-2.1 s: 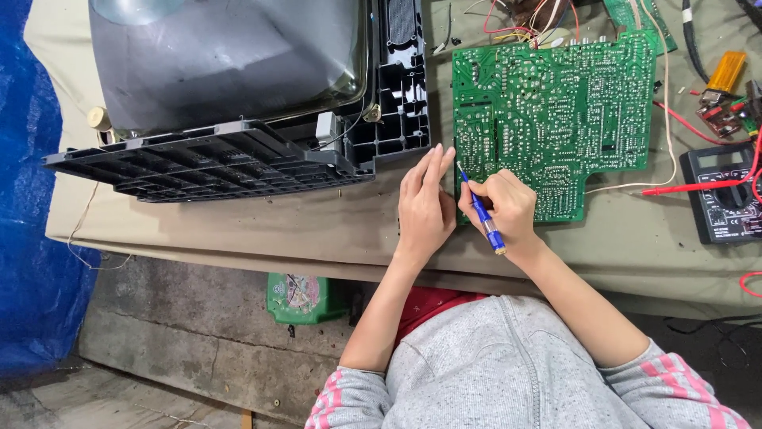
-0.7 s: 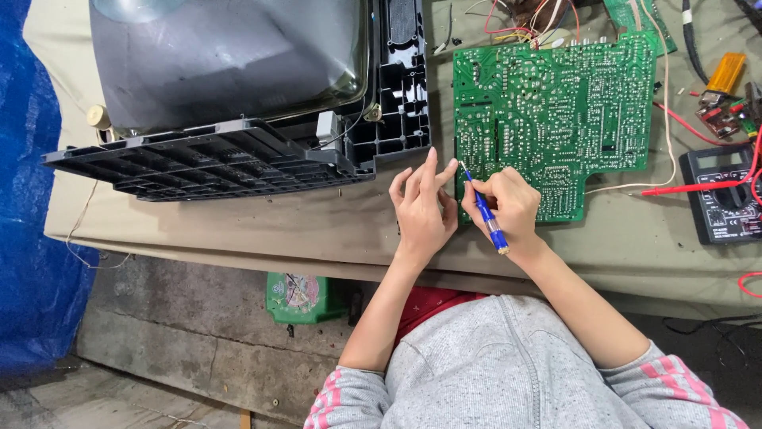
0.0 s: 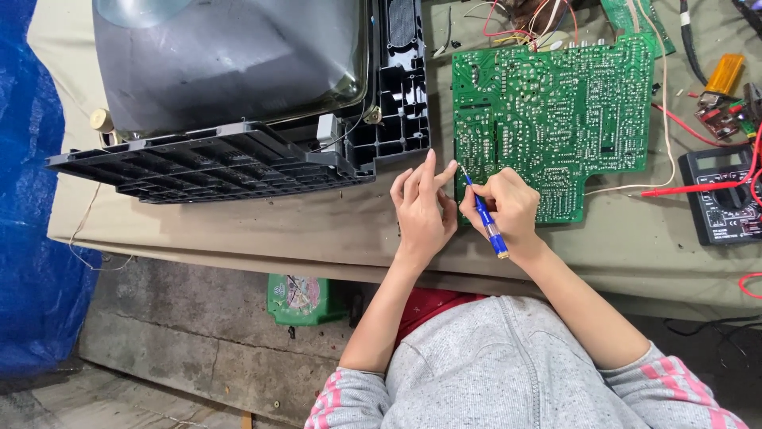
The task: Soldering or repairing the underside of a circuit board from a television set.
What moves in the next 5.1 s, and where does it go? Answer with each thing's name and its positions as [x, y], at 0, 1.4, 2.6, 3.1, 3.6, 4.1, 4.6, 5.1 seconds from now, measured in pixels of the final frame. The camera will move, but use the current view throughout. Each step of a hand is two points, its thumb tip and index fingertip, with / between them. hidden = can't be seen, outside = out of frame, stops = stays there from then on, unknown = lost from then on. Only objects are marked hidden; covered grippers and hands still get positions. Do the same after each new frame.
left hand: [437, 194]/[431, 153] [436, 192]/[434, 154] [437, 187]/[461, 170] [433, 185]/[456, 170] stops

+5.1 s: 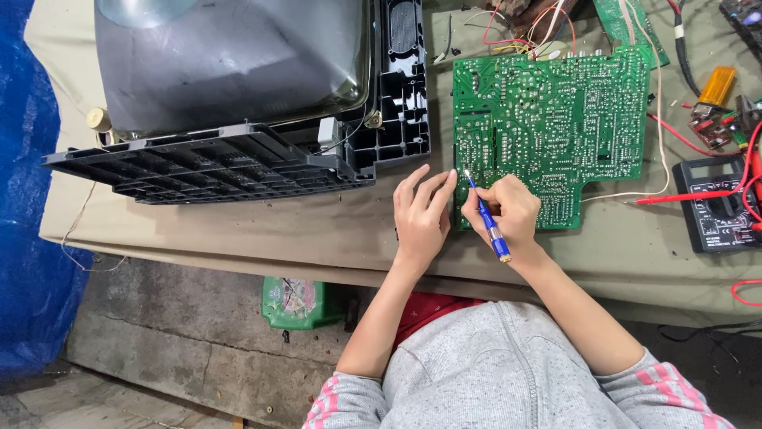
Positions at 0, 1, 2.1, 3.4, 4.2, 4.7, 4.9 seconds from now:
blue pen-shaped screwdriver: [487, 218] [487, 219] [489, 215] [504, 217] [497, 223] [492, 223] [499, 221]
left hand: [438, 190]/[455, 173] [440, 192]/[455, 173] [429, 190]/[463, 165] [437, 188]/[470, 169] [464, 196]/[446, 208] [456, 191]/[441, 216] [456, 191]/[443, 215]
right hand: [474, 186]/[480, 196] [475, 187]/[479, 197] [479, 187]/[483, 196] [492, 187]/[495, 198] [485, 193]/[489, 201] [481, 193]/[486, 203] [488, 193]/[493, 201]

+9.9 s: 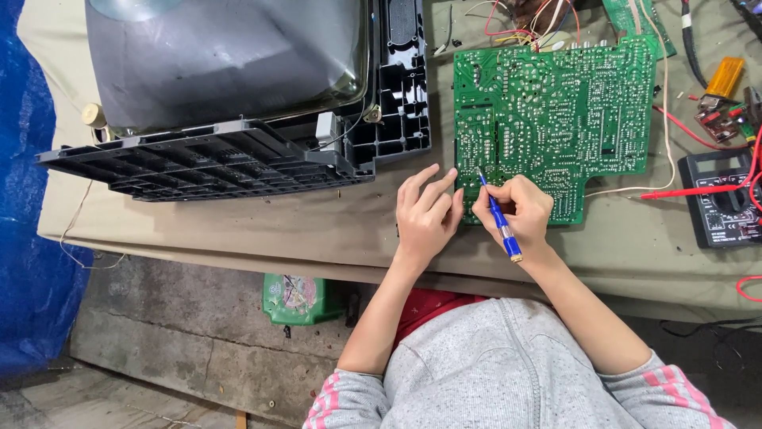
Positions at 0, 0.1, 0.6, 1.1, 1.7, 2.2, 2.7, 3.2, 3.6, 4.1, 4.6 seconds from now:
left hand: [461, 188]/[449, 208] [461, 188]/[449, 208] [460, 189]/[448, 209] [460, 189]/[447, 210] [461, 189]/[448, 210] [461, 188]/[448, 209] [461, 188]/[448, 209] [461, 188]/[448, 209] [461, 188]/[448, 209] [475, 199]/[475, 171] [480, 198]/[480, 171]

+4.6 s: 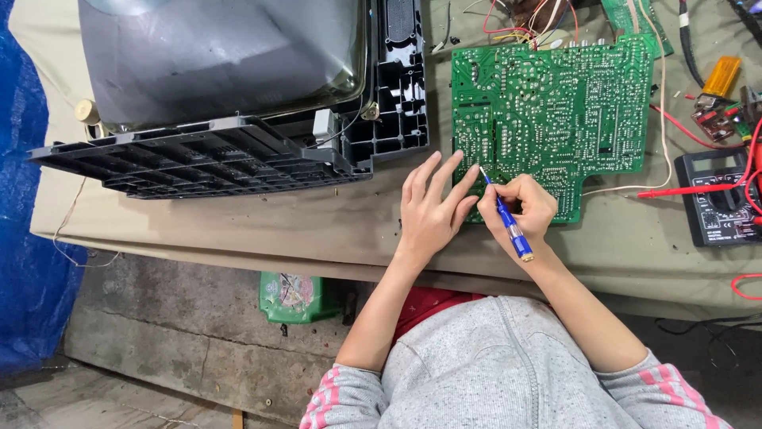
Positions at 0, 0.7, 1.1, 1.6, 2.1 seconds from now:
left hand: [478, 195]/[478, 168] [458, 182]/[452, 184] [455, 185]/[450, 187] [448, 184]/[450, 183] [445, 178]/[451, 164]

